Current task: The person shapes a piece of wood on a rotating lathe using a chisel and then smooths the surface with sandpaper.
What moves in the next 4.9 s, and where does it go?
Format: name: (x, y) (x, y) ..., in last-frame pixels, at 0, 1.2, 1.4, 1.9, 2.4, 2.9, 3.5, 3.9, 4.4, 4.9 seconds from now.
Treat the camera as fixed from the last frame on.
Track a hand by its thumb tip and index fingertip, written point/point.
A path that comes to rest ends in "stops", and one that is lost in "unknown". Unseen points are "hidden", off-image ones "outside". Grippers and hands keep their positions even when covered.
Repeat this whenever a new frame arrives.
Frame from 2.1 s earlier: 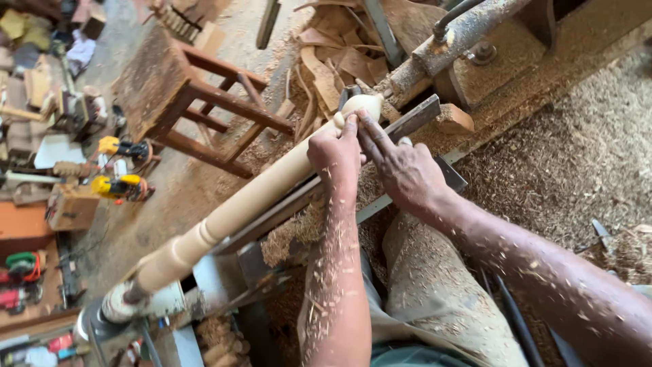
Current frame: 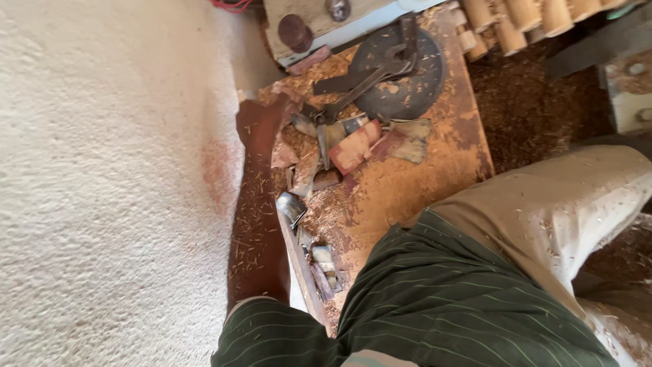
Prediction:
worn folded sandpaper strip: (291, 209) (291, 209) (291, 209) (291, 218) (588, 272) outside outside hidden hidden hidden
grey-tan sandpaper piece: (331, 141) (293, 127) (271, 125) (285, 146) hidden hidden hidden hidden hidden hidden
left hand: (283, 91)/(272, 110) (268, 120)/(261, 123) (254, 131)/(246, 133) (299, 213)/(287, 207) (527, 217)/(513, 208) outside outside outside outside outside
right hand: (606, 231)/(614, 207) (626, 296)/outside unknown

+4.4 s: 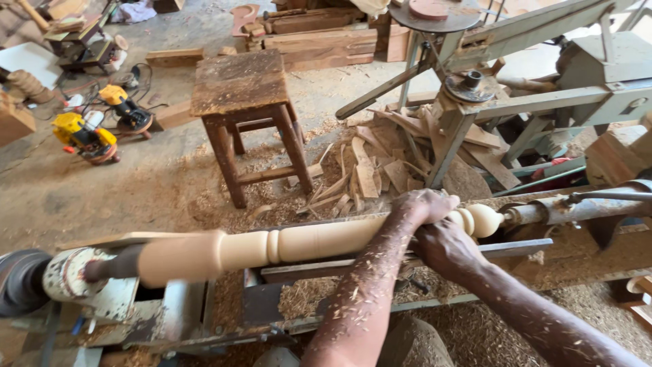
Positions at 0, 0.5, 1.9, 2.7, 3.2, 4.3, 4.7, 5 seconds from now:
worn folded sandpaper strip: hidden hidden (385, 242) (320, 244) (284, 245) (248, 237) (254, 236) (268, 239)
left hand: (456, 197)/(439, 200) (481, 195)/(461, 201) (319, 225)/(309, 243) (344, 328)/(328, 308) outside outside outside outside
right hand: (413, 241)/(408, 235) (430, 241)/(429, 233) (381, 261)/(376, 239) (321, 259)/(320, 231) (291, 258)/(284, 234) (250, 258)/(248, 219) (255, 259)/(255, 223) (264, 262)/(264, 227)

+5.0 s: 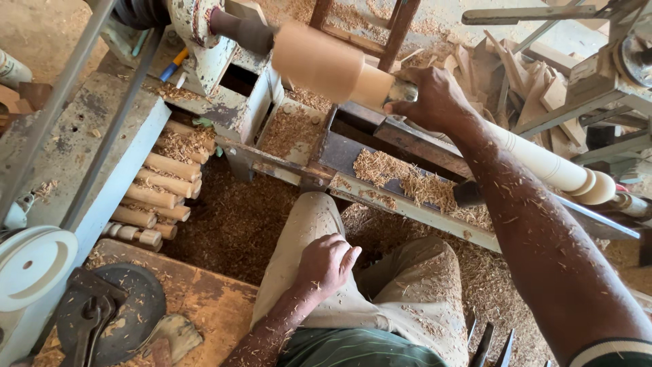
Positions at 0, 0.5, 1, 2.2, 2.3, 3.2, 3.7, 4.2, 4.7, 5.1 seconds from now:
worn folded sandpaper strip: (401, 92) (370, 78) (408, 97) (497, 150) (517, 160) (579, 182) (593, 195) (585, 186) (588, 188) (536, 161)
left hand: (358, 249)/(348, 255) (342, 251)/(331, 258) (353, 251)/(342, 258) (442, 94)/(416, 108) (440, 96)/(415, 109) (474, 108)/(452, 113) (476, 103)/(456, 109) (469, 103)/(450, 108) (472, 102)/(451, 110) (465, 99)/(450, 105)
right hand: (383, 112)/(395, 79) (351, 99)/(369, 56) (397, 111)/(406, 82) (483, 165)/(509, 137) (496, 173)/(522, 145) (571, 191)/(579, 162) (573, 199)/(592, 173) (572, 198)/(580, 167) (570, 196)/(587, 168) (521, 171)/(525, 141)

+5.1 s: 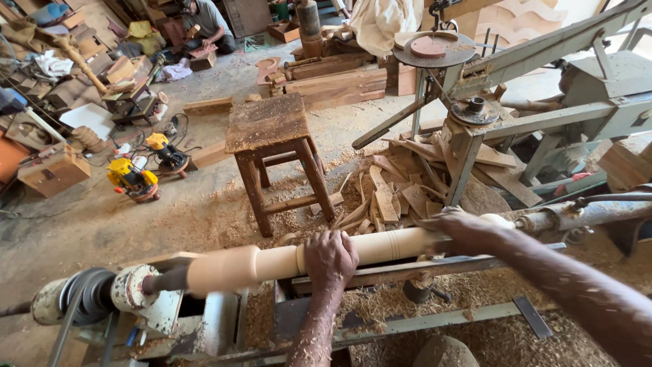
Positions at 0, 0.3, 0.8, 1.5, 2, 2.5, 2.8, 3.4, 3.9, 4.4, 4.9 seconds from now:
worn folded sandpaper strip: (433, 238) (408, 242) (459, 237) (309, 254) (309, 257) (298, 257) (277, 262) (294, 256) (310, 261) (395, 255) (479, 246)
left hand: (342, 233)/(339, 240) (339, 233)/(338, 242) (336, 232)/(334, 243) (311, 283)/(303, 266) outside outside outside outside outside (340, 265)/(329, 254) (337, 245)/(331, 257)
right hand: (426, 253)/(416, 226) (406, 261)/(398, 230) (452, 255)/(443, 224) (313, 266)/(308, 249) (303, 272)/(299, 251) (295, 278)/(295, 245) (277, 276)/(282, 256) (291, 277)/(291, 245) (305, 276)/(309, 255) (388, 274)/(390, 241) (474, 263)/(465, 229)

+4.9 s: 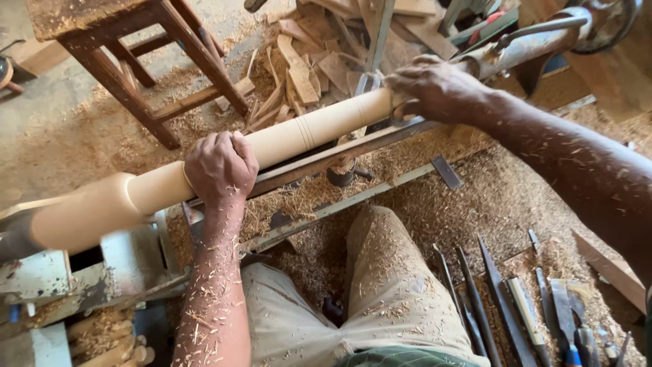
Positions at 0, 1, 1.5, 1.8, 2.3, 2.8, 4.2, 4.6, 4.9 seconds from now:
worn folded sandpaper strip: (399, 100) (378, 214) (364, 227) (398, 238) (421, 94) (411, 99) (425, 101) (431, 97) (429, 90)
left hand: (234, 132)/(232, 148) (348, 220)/(345, 207) (376, 251)/(362, 231) (387, 247)/(387, 232) (240, 125)/(238, 148) (225, 137)/(226, 147) (222, 137)/(223, 144) (252, 133)/(250, 135) (393, 123)/(384, 117)
right hand: (394, 120)/(384, 82) (395, 217)/(378, 205) (386, 241)/(376, 232) (388, 252)/(394, 230) (415, 95)/(420, 94) (407, 95)/(414, 94) (409, 100)/(420, 102) (417, 96)/(425, 98) (414, 93)/(420, 94)

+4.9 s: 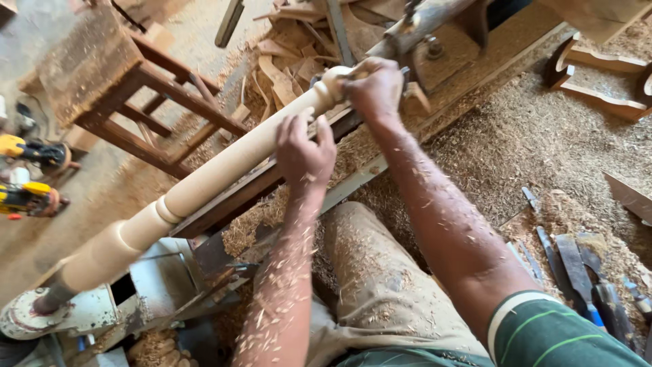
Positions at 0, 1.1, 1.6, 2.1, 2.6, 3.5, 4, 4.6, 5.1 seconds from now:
worn folded sandpaper strip: (357, 73) (343, 84) (344, 83) (345, 82) (344, 80) (347, 80) (347, 78) (345, 77) (350, 74)
left hand: (315, 117)/(308, 113) (337, 89)/(328, 86) (338, 76)/(328, 79) (335, 73)/(331, 78) (334, 71)/(329, 76) (330, 72)/(324, 77) (336, 76)/(329, 80) (335, 72)/(327, 77) (337, 74)/(330, 84)
right hand: (343, 80)/(349, 80) (337, 132)/(353, 85) (338, 134)/(357, 72) (347, 139)/(357, 71) (339, 141)/(355, 72) (353, 133)/(357, 65) (336, 141)/(359, 66) (339, 142)/(358, 65) (354, 141)/(359, 55)

